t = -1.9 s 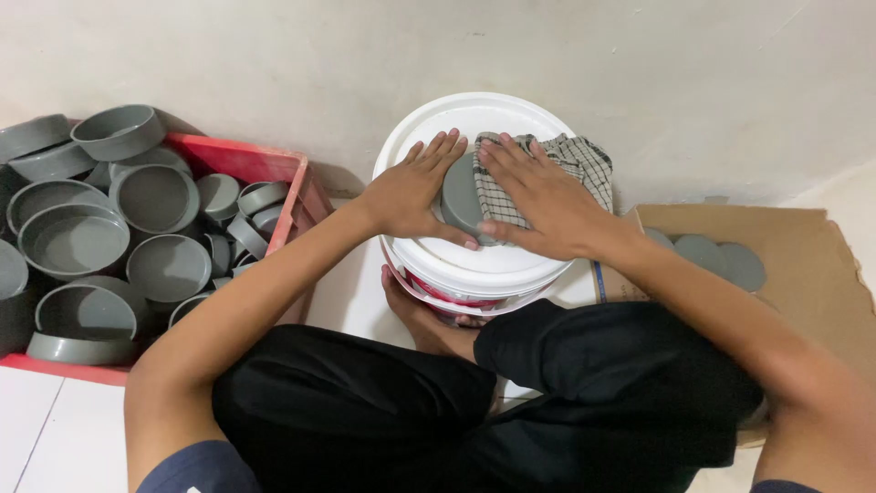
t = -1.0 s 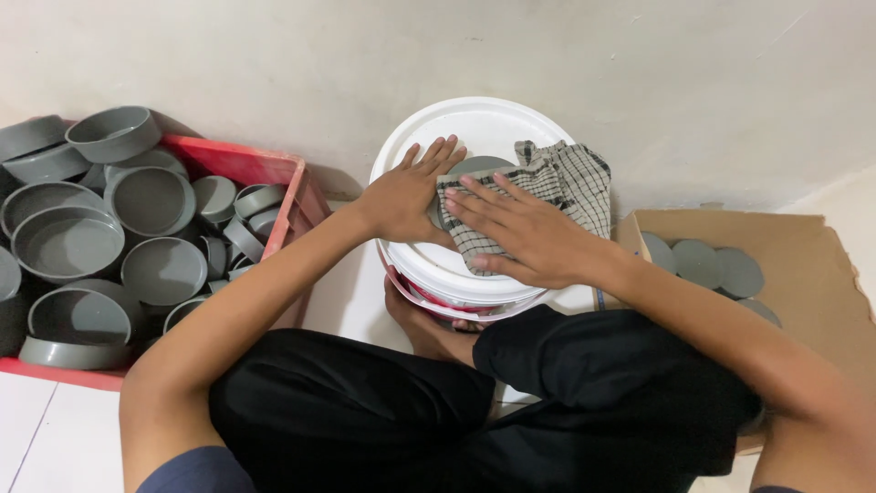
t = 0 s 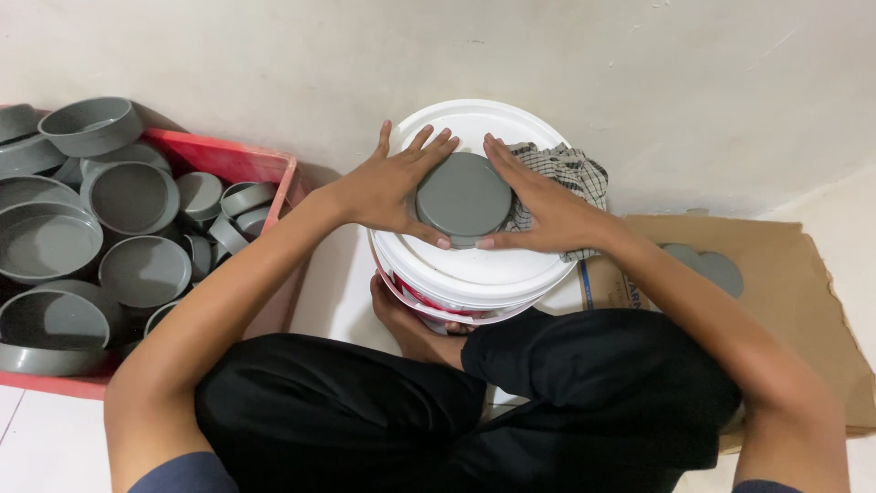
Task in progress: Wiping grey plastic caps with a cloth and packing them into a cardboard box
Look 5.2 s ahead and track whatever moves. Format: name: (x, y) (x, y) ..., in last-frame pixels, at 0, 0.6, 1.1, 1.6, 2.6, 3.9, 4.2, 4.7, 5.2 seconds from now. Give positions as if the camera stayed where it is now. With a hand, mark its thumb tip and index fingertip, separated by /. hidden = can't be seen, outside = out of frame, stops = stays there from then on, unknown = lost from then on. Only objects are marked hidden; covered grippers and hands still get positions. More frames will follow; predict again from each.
grey plastic cap: (464, 197) (468, 180) (472, 193) (471, 195) (468, 199) (477, 210) stops
left hand: (452, 255)/(458, 143) (438, 234)/(453, 121) (441, 250)/(465, 161) (471, 174)/(443, 138) (466, 263)/(455, 149) (476, 273)/(475, 163) stops
right hand: (480, 251)/(484, 147) (492, 234)/(497, 132) (536, 214)/(506, 161) (505, 186)/(522, 147) (542, 194)/(536, 181) (457, 279)/(461, 212) (479, 298)/(511, 244) (468, 274)/(485, 208) (459, 273)/(463, 213)

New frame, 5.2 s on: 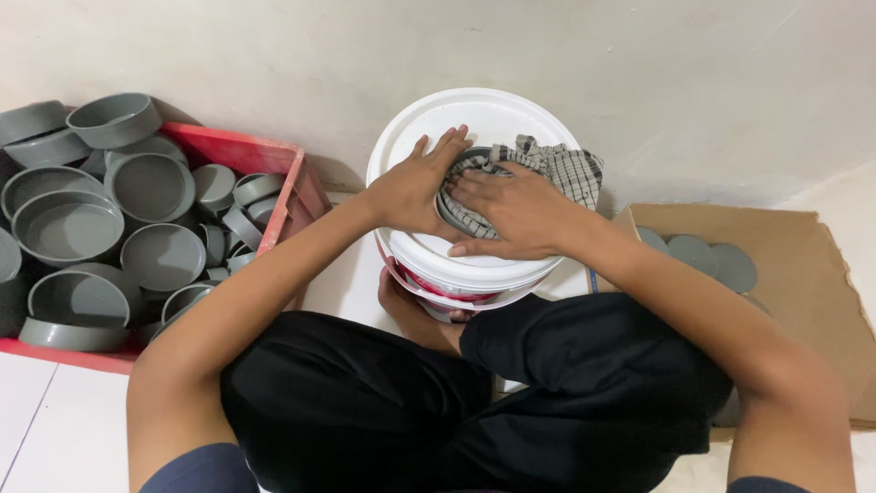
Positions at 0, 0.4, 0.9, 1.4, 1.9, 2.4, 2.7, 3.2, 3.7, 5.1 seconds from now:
checkered cloth: (547, 175) (550, 177) (550, 178) (551, 181) (544, 181) (534, 196) (547, 185) (546, 194) (542, 191) (538, 187)
grey plastic cap: (478, 190) (478, 189) (479, 188) (478, 186) (478, 183) (478, 186) (479, 185) (477, 190) (460, 191) (453, 177)
left hand: (473, 252)/(472, 147) (475, 252)/(470, 146) (475, 250)/(468, 144) (475, 249)/(467, 144) (470, 248)/(466, 141) (472, 247)/(464, 141) (468, 244)/(463, 141) (469, 249)/(464, 137) (449, 253)/(446, 131) (445, 148)/(416, 111)
right hand: (453, 253)/(459, 197) (472, 274)/(496, 231) (473, 260)/(491, 206) (449, 257)/(460, 187) (453, 275)/(465, 223) (469, 271)/(496, 227) (447, 242)/(464, 189) (520, 155)/(522, 179) (507, 151)/(521, 109) (493, 161)/(493, 135)

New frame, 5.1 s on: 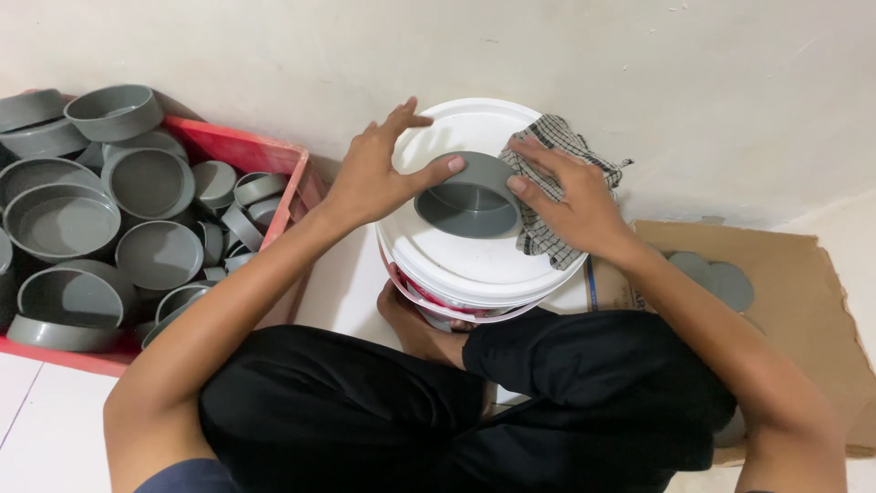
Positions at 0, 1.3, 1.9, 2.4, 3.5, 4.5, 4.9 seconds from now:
grey plastic cap: (468, 194) (465, 181) (753, 180) (833, 272) (776, 292) (764, 278) (758, 275)
left hand: (463, 167)/(433, 125) (448, 231)/(431, 136) (684, 236)/(718, 106) (769, 297)/(819, 223) (742, 299)/(758, 262) (747, 294)/(762, 252) (746, 294)/(752, 255)
right hand: (509, 180)/(510, 152) (487, 227)/(498, 151) (749, 248)/(850, 156) (825, 322)/outside (757, 303)/(797, 305) (732, 296)/(778, 308) (735, 294)/(773, 307)

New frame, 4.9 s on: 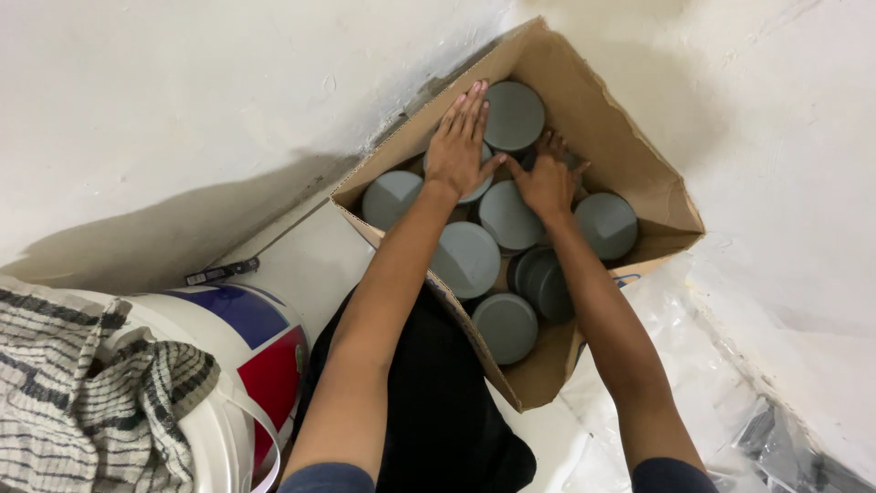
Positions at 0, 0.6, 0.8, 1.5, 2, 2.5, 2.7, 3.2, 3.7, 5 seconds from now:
checkered cloth: (93, 394) (93, 394) (93, 394) (93, 394) (93, 394) (93, 394) (93, 394) (93, 394) (93, 394) outside
grey plastic cap: (511, 116) outside stops
left hand: (510, 156)/(489, 99) (514, 208)/(511, 115) (458, 243)/(446, 133) outside outside outside outside outside outside outside
right hand: (504, 156)/(549, 131) (519, 184)/(563, 126) (442, 236)/(477, 154) outside outside outside outside outside outside outside

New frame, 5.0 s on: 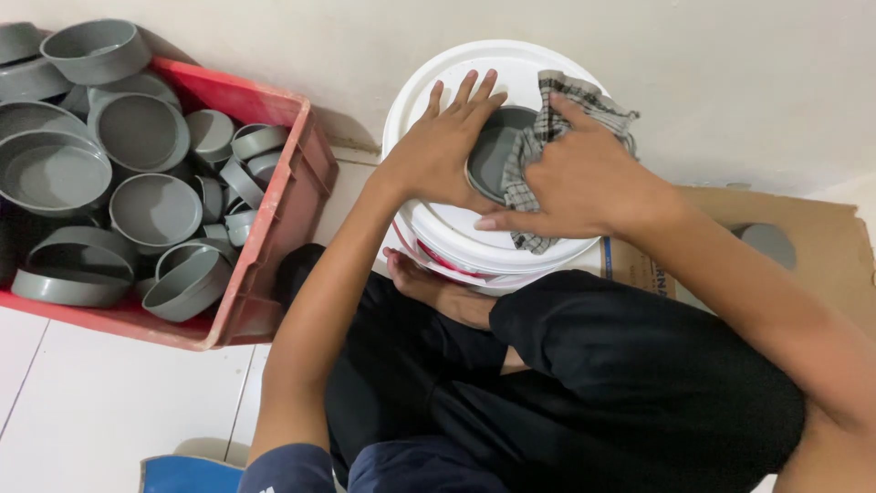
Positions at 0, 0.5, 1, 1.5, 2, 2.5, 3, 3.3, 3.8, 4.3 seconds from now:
checkered cloth: (554, 144) (532, 155) (517, 172) (511, 188) (529, 186) (578, 108) (589, 112) stops
grey plastic cap: (509, 153) (503, 157) (505, 161) (504, 166) (511, 155) (513, 154) (511, 157) (512, 155) (519, 124) (508, 142)
left hand: (503, 218)/(503, 91) (490, 216)/(505, 92) (490, 220)/(500, 96) (484, 224)/(506, 110) (500, 221)/(496, 99) (500, 221)/(490, 96) (496, 226)/(487, 84) (480, 209)/(493, 97) (481, 195)/(499, 65) (491, 108)/(491, 102)
right hand: (484, 228)/(580, 210) (482, 233)/(513, 139) (490, 235)/(493, 148) (485, 246)/(487, 180) (529, 210)/(519, 191) (597, 146)/(571, 91) (538, 213)/(534, 89) (537, 211)/(534, 92) (531, 172)/(558, 61) (539, 120)/(535, 95)

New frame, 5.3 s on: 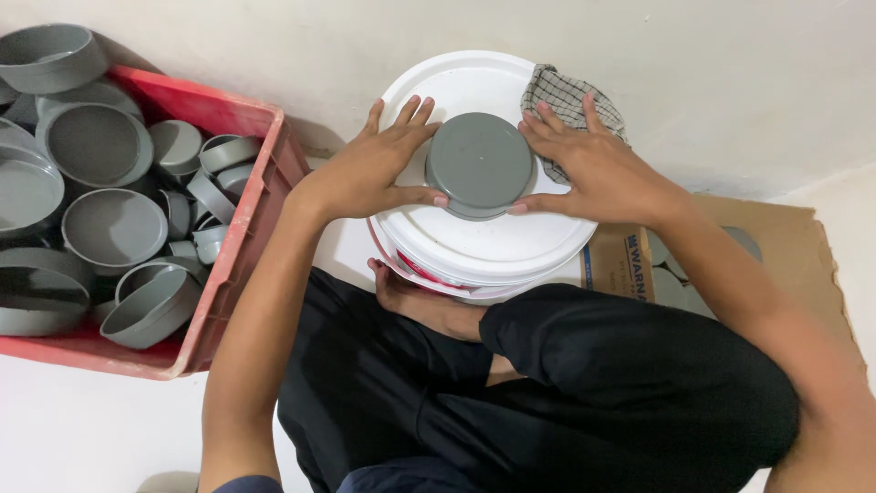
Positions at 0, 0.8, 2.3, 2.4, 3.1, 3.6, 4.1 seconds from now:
checkered cloth: (568, 112) (574, 121) (539, 141) (522, 150) (534, 142) (537, 140) (530, 133)
grey plastic cap: (479, 164) (498, 164) (493, 169) stops
left hand: (446, 205)/(440, 121) (488, 228)/(485, 104) (494, 231)/(476, 109) (482, 230)/(474, 109) (495, 233)/(482, 106) (495, 230)/(481, 107) (492, 228)/(478, 99)
right hand: (515, 215)/(517, 121) (568, 103)/(571, 96) (494, 264)/(491, 175) (487, 279)/(478, 205) (511, 208)/(499, 180) (515, 182)/(501, 159) (522, 177)/(504, 153)

